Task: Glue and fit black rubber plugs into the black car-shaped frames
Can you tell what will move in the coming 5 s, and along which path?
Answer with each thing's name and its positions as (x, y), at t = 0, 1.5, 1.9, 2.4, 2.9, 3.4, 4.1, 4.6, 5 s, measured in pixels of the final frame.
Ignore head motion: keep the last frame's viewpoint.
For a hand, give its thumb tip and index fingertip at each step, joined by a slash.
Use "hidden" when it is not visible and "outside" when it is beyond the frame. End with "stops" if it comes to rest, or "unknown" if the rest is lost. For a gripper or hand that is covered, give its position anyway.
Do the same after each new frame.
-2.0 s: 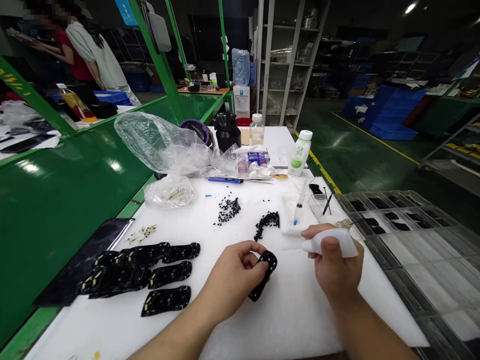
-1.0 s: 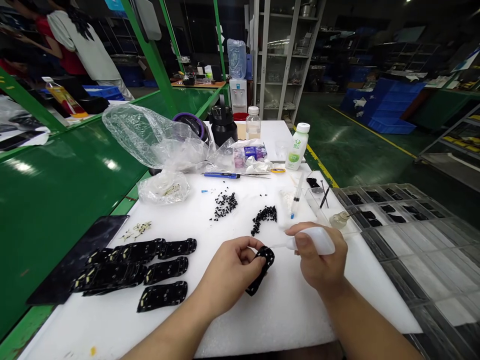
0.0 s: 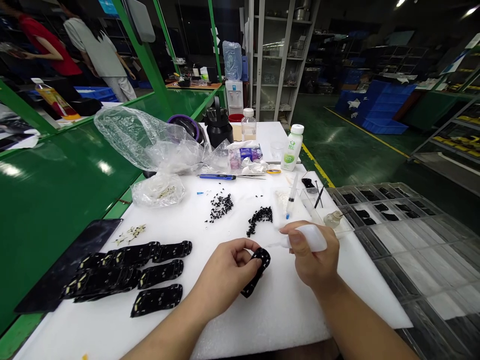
black car-shaped frame: (256, 272) (254, 268) (254, 268) (254, 268) (249, 273) (235, 275) (235, 277) (227, 284) (233, 281)
white glue squeeze bottle: (307, 238) (312, 240) (314, 240) (317, 239) (286, 218) (264, 234) (266, 247) stops
tiny plug piece: hidden hidden hidden hidden hidden hidden hidden (196, 228) (179, 244)
left hand: (264, 260)/(263, 258) (263, 255)/(260, 251) (263, 255)/(260, 251) (262, 254)/(260, 251) (249, 274)/(255, 259) (185, 222)/(189, 227) (200, 227)/(207, 228) (197, 228)/(191, 230) (172, 251)/(175, 241)
right hand: (289, 231)/(281, 237) (292, 234)/(286, 243) (294, 232)/(288, 241) (295, 230)/(288, 241) (280, 222)/(277, 205) (267, 240)/(262, 225) (252, 296)/(237, 276) (245, 299)/(216, 283) (227, 324)/(232, 312)

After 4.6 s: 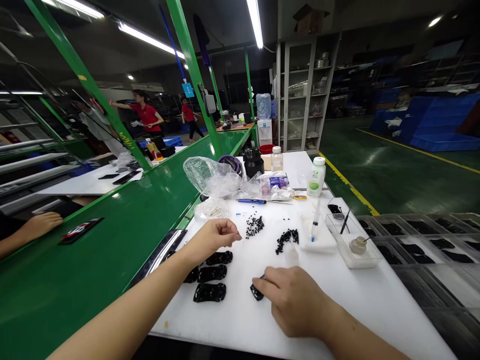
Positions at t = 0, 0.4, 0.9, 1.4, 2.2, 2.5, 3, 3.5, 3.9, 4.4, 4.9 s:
black car-shaped frame: (260, 288) (266, 287) (266, 282) (265, 284) (264, 282) (265, 282) (271, 259) (276, 250) (276, 250) (273, 253) (274, 255)
tiny plug piece: (240, 236) (233, 242) (230, 259) (229, 264) (240, 268) (242, 269) (248, 264) (255, 251) (256, 251) (257, 257) (258, 259)
left hand: (241, 236)/(236, 237) (231, 245)/(230, 240) (226, 257)/(223, 252) (228, 264)/(224, 260) (241, 265)/(241, 266) (244, 271)/(238, 264) (250, 266)/(248, 267) (257, 251)/(254, 250) (257, 249)/(257, 253) (259, 255)/(259, 258) (259, 258)/(260, 260)
right hand: (275, 302)/(253, 284) (261, 317)/(265, 310) (275, 297)/(269, 293) (277, 295)/(270, 293) (275, 290)/(269, 287) (276, 291)/(269, 287) (284, 272)/(278, 261) (287, 260)/(281, 246) (287, 258)/(281, 244) (286, 262)/(277, 248) (286, 264)/(276, 248)

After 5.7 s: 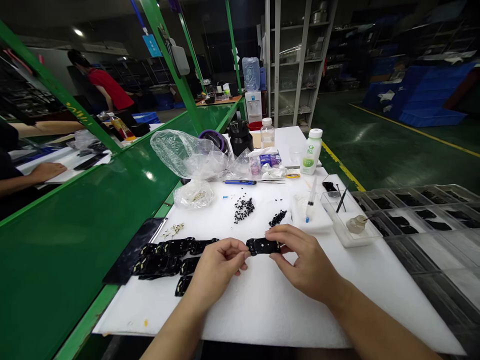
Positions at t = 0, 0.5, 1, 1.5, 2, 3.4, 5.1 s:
black car-shaped frame: (263, 246) (265, 248) (264, 249) (264, 247) (263, 244) (277, 227) (276, 228)
thin metal needle tool: (367, 220) (367, 220) (367, 220) (367, 220) (367, 220) (344, 270) (431, 222)
left hand: (252, 252)/(248, 254) (253, 256)/(249, 248) (253, 254)/(250, 247) (255, 254)/(252, 245) (252, 252)/(247, 245) (266, 239)/(263, 233) (265, 236)/(262, 230)
right hand: (278, 254)/(265, 240) (281, 254)/(267, 240) (280, 257)/(266, 243) (280, 256)/(266, 239) (283, 255)/(277, 228) (358, 284)/(364, 276) (427, 235)/(429, 228)

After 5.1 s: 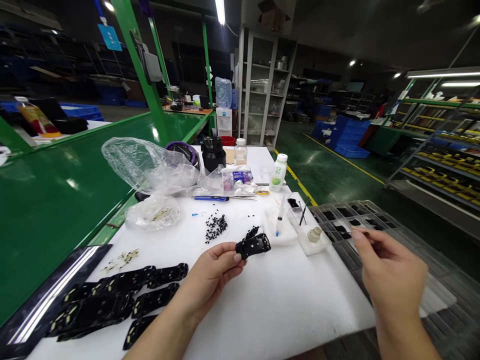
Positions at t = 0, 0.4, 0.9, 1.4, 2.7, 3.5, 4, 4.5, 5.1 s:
black car-shaped frame: (253, 246) (255, 250) (260, 260) (261, 260) (253, 247) (250, 240) stops
thin metal needle tool: (360, 231) (325, 228) (325, 231) (325, 231) (350, 233) (273, 269) (256, 269) (351, 256) (364, 233)
left hand: (243, 255)/(240, 250) (246, 257)/(241, 253) (251, 262)/(248, 257) (250, 262)/(249, 256) (244, 257)/(242, 249) (240, 254)/(241, 246) (241, 254)/(243, 247) (239, 253)/(237, 246) (238, 252)/(233, 246)
right hand: (359, 240)/(359, 235) (320, 233)/(323, 224) (270, 271)/(268, 249) (272, 271)/(270, 250) (347, 240)/(348, 229) (289, 280)/(285, 269) (261, 276)/(253, 269) (351, 251)/(349, 243) (351, 231)/(348, 229)

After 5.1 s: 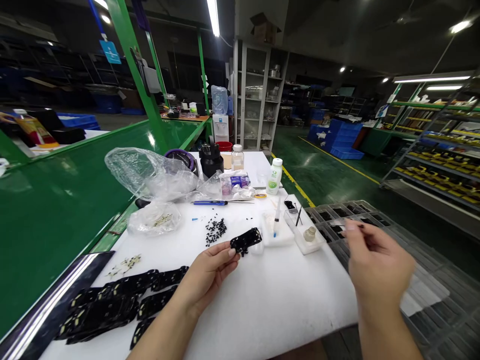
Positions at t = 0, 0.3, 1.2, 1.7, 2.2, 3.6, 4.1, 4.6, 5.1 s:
black car-shaped frame: (246, 240) (246, 241) (246, 242) (247, 246) (250, 248) (254, 257) (255, 255) (266, 255) (265, 259)
thin metal needle tool: (351, 229) (262, 264) (286, 255) (333, 222) (318, 229) (318, 229) (318, 229) hidden hidden
left hand: (237, 252)/(233, 247) (238, 253)/(236, 247) (238, 253)/(236, 247) (240, 253)/(239, 248) (241, 256)/(240, 251) (245, 257)/(244, 251) (244, 256)/(244, 249) (201, 251)/(207, 248) (28, 316)/(27, 327)
right hand: (340, 228)/(338, 227) (270, 274)/(263, 268) (298, 262)/(291, 254) (335, 223)/(332, 223) (263, 262)/(264, 232) (264, 268)/(260, 248) (264, 266)/(261, 246) (267, 268)/(272, 248) (266, 270)/(271, 248)

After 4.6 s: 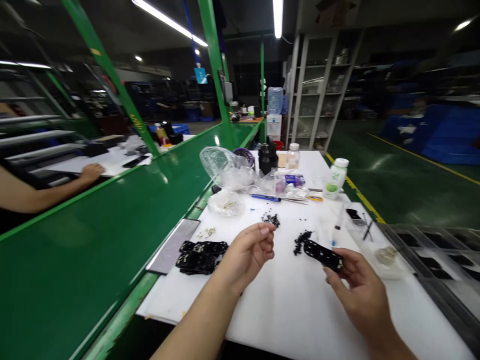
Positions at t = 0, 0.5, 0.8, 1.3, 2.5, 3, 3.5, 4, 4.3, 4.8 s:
black car-shaped frame: (323, 255) (321, 260) (319, 259) (296, 278) (279, 299) (284, 303) (275, 294) stops
left hand: (266, 232)/(269, 232) (163, 244)/(162, 250) (167, 244)/(166, 249) (158, 251)/(163, 257) (284, 303)/(281, 298) (287, 310)/(290, 317) (282, 291)/(277, 295) (284, 294)/(279, 298) (284, 294)/(279, 298) (287, 296)/(287, 302)
right hand: (324, 269)/(331, 251) (322, 271)/(329, 251) (321, 272)/(327, 249) (302, 292)/(305, 267) (296, 251)/(296, 251) (300, 241)/(295, 245) (293, 238)/(291, 241) (301, 278)/(299, 269) (301, 278)/(300, 272) (300, 276)/(299, 273)

